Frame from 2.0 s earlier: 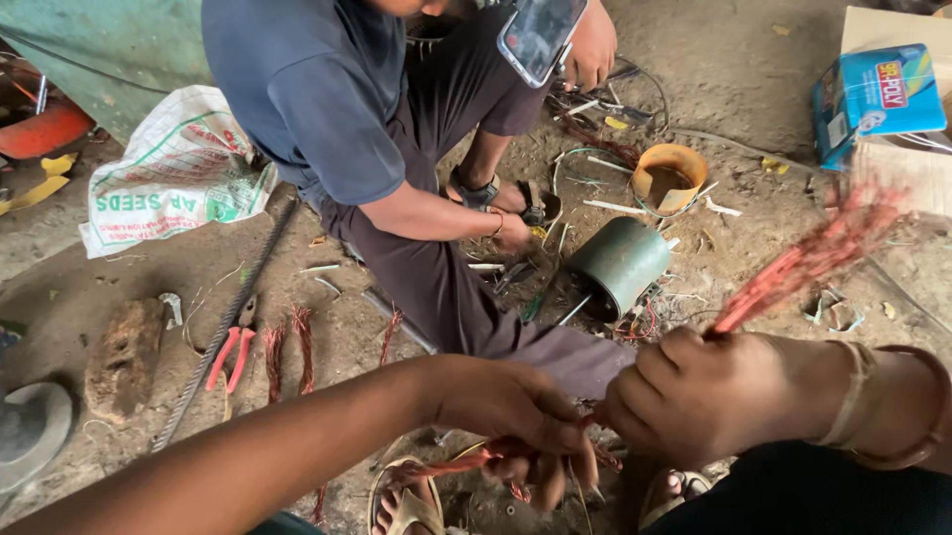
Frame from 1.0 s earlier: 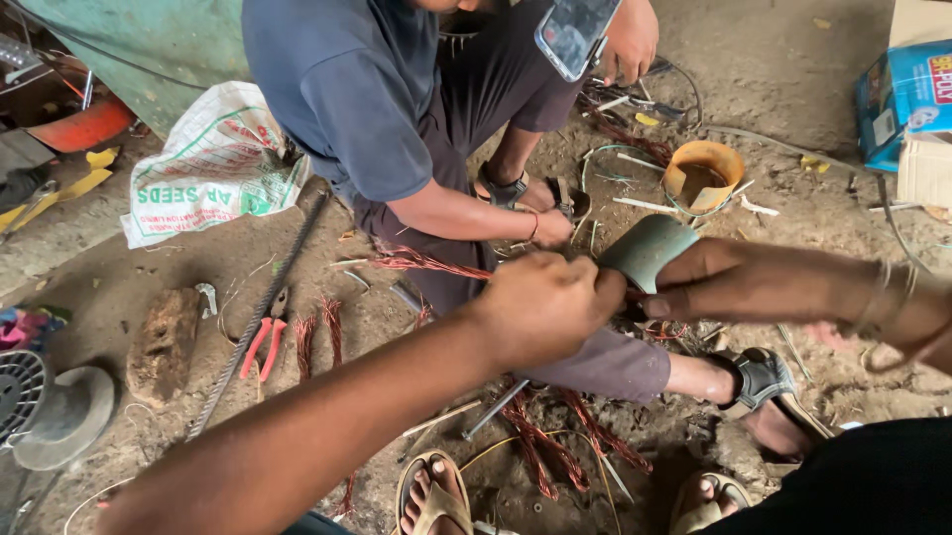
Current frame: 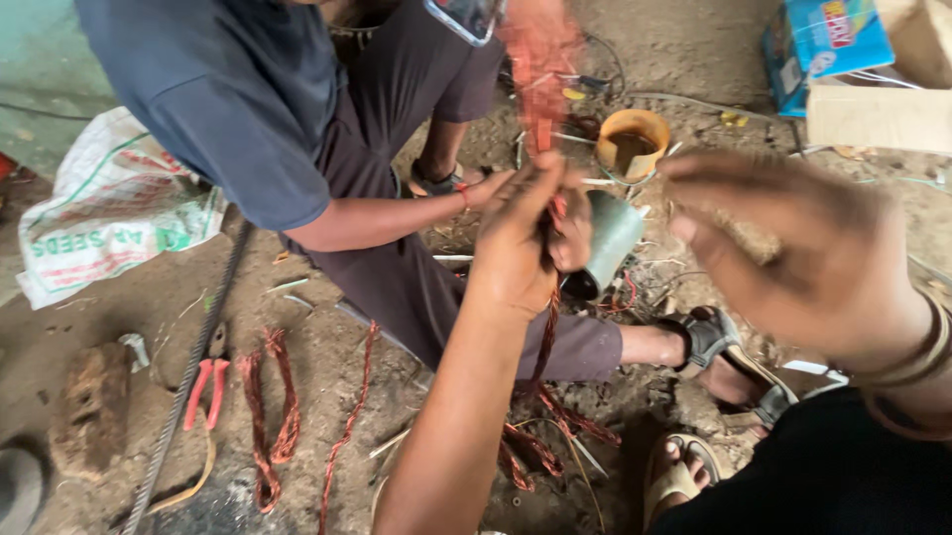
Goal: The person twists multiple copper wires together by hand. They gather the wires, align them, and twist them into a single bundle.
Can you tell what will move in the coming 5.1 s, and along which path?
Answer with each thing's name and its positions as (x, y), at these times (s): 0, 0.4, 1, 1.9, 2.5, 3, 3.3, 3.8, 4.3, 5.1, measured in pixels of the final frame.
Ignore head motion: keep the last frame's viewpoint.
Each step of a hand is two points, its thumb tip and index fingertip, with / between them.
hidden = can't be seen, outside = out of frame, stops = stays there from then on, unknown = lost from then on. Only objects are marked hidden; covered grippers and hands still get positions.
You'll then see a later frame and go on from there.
bundle of copper wires: (556, 215) (672, 265) (680, 260) (647, 226) (630, 227) (606, 216) (599, 217) (619, 217) (621, 215) (636, 214)
left hand: (552, 160)/(576, 173) (672, 250)/(716, 266) (646, 255)/(720, 295) (632, 233)/(656, 245) (615, 228)/(637, 249) (597, 216)/(611, 235) (594, 218)/(605, 240) (616, 225)/(634, 236) (622, 227)/(641, 240) (638, 232)/(659, 246)
right hand: (683, 235)/(671, 201) (773, 161)/(751, 145) (804, 190)/(790, 178) (804, 216)/(810, 200) (768, 200)/(751, 196) (716, 326)/(725, 293) (749, 309)/(746, 273) (761, 267)/(752, 253) (779, 245)/(774, 220) (877, 274)/(817, 238)

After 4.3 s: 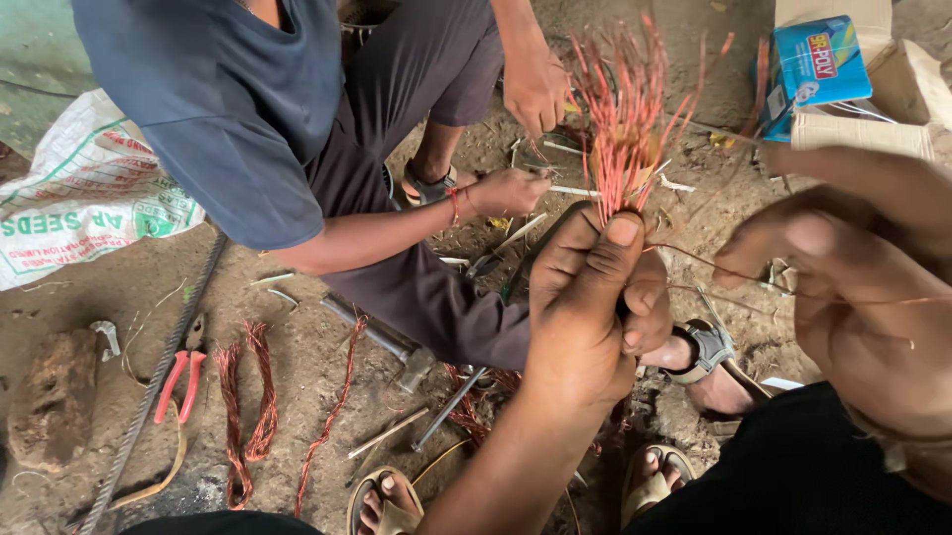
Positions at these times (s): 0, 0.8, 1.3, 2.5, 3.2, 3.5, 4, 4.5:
bundle of copper wires: (619, 211) (633, 211) (656, 240) (680, 252) (630, 224) (678, 258) (662, 227) (645, 220)
left hand: (619, 223)/(637, 237) (634, 229)/(654, 244) (678, 257)/(679, 259) (695, 271)/(696, 278) (638, 238)/(647, 255) (697, 275)/(695, 288) (670, 246)/(679, 261) (661, 244)/(674, 262)
right hand: (775, 245)/(775, 219) (872, 275)/(816, 239) (820, 200)/(771, 203) (841, 189)/(832, 158) (832, 307)/(802, 294) (903, 199)/(866, 210) (883, 241)/(869, 255) (861, 259)/(834, 260)

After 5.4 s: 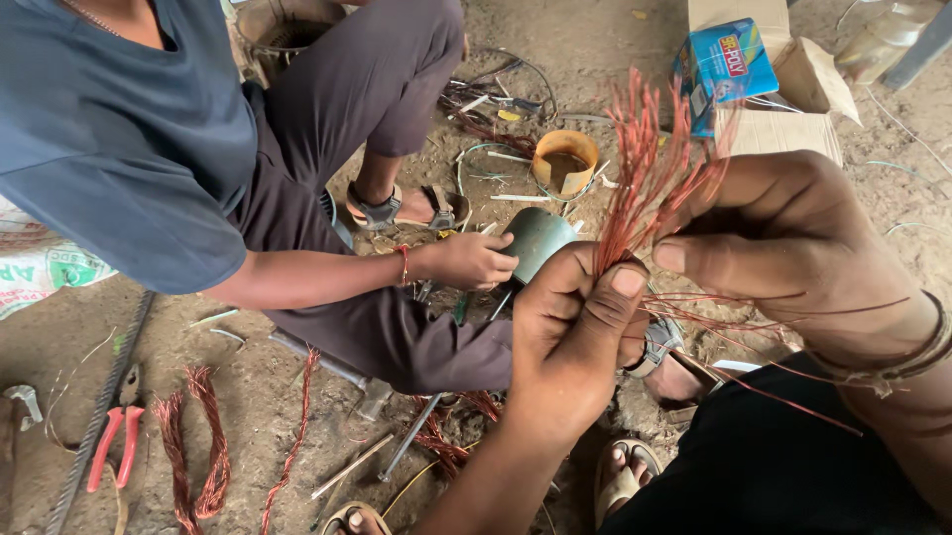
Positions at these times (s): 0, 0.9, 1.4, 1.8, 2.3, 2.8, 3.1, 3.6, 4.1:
bundle of copper wires: (610, 260) (611, 248) (588, 246) (568, 233) (596, 253) (602, 250) (584, 241) (598, 244) (605, 248)
left hand: (626, 275)/(634, 280) (626, 259)/(637, 272) (606, 259)/(617, 271) (583, 248)/(601, 256) (611, 260)/(627, 264) (618, 262)/(631, 264) (591, 250)/(618, 256) (611, 256)/(624, 274) (614, 261)/(629, 277)
right hand: (678, 258)/(652, 234) (723, 247)/(722, 221) (748, 252)/(731, 245) (743, 306)/(730, 262) (715, 224)/(703, 206) (701, 211)/(699, 204) (702, 247)/(708, 245) (828, 267)/(737, 270) (744, 168)/(726, 165)

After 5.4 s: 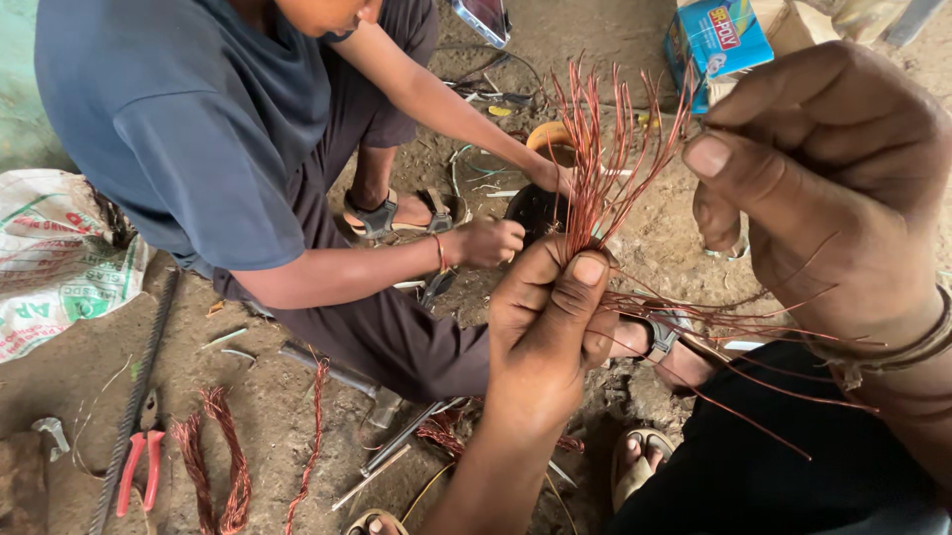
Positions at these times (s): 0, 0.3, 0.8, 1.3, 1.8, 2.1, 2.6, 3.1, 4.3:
bundle of copper wires: (577, 250) (576, 249) (545, 231) (544, 228) (606, 258) (608, 259) (578, 247) (582, 244) (576, 255)
left hand: (589, 263)/(605, 275) (584, 263)/(606, 265) (553, 242)/(571, 240) (555, 241)/(568, 243) (623, 270)/(630, 282) (623, 273)/(632, 281) (591, 258)/(605, 264) (593, 255)/(604, 260) (601, 265)/(608, 271)
right hand: (726, 154)/(738, 133) (724, 164)/(717, 155) (715, 255)/(690, 213) (759, 236)/(762, 212) (791, 153)/(766, 145) (780, 164)/(762, 158) (727, 225)/(730, 213) (751, 322)/(734, 301) (654, 378)/(675, 276)

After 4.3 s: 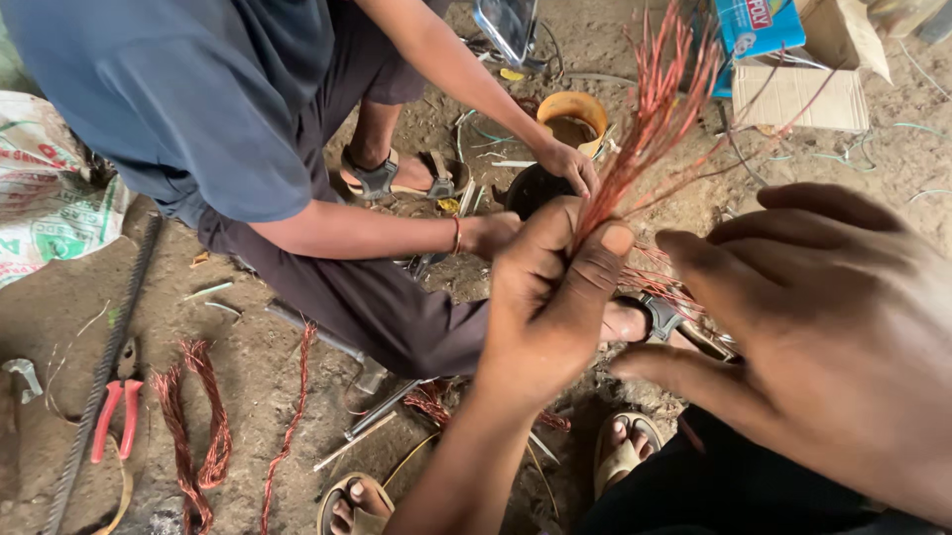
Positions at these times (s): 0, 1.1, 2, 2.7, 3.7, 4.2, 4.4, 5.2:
bundle of copper wires: (593, 221) (581, 217) (604, 227) (556, 206) (580, 209) (621, 228) (615, 224) (609, 228)
left hand: (621, 233)/(627, 241) (603, 232)/(605, 250) (629, 238)/(630, 265) (582, 216)/(587, 232) (614, 229)/(616, 233) (652, 249)/(650, 264) (641, 244)/(642, 261) (636, 248)/(633, 258)
right hand: (664, 355)/(695, 251) (700, 202)/(686, 178) (698, 218)/(688, 198) (726, 263)/(715, 246) (787, 240)/(777, 223) (752, 139)/(739, 129) (763, 128)/(747, 121) (777, 184)/(758, 158)

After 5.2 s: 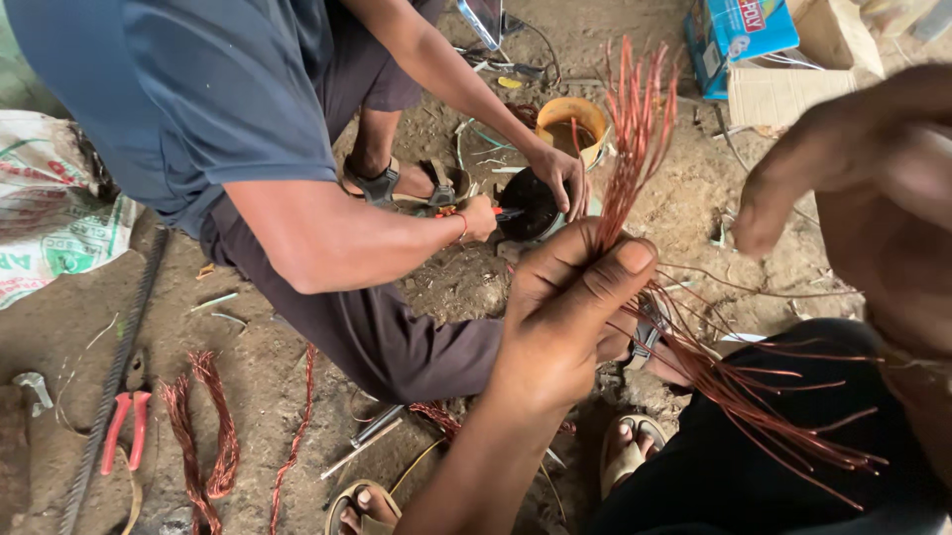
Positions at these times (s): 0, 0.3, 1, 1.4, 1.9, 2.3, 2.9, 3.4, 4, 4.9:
bundle of copper wires: (608, 238) (623, 243) (611, 235) (626, 233) (610, 227) (615, 224) (600, 213) (622, 238) (593, 217) (617, 222)
left hand: (636, 257)/(634, 268) (659, 258)/(655, 278) (638, 247)/(643, 263) (651, 253)/(652, 267) (631, 245)/(635, 250) (630, 243)/(638, 256) (618, 229)/(619, 249) (665, 253)/(656, 277) (619, 233)/(625, 238) (638, 240)/(640, 258)
right hand: (777, 193)/(757, 167) (741, 170)/(731, 152) (756, 164)/(759, 151) (782, 164)/(786, 146) (751, 167)/(728, 159) (788, 192)/(759, 180) (825, 263)/(737, 234) (773, 153)/(758, 131) (771, 226)/(731, 218) (708, 178)/(700, 153)

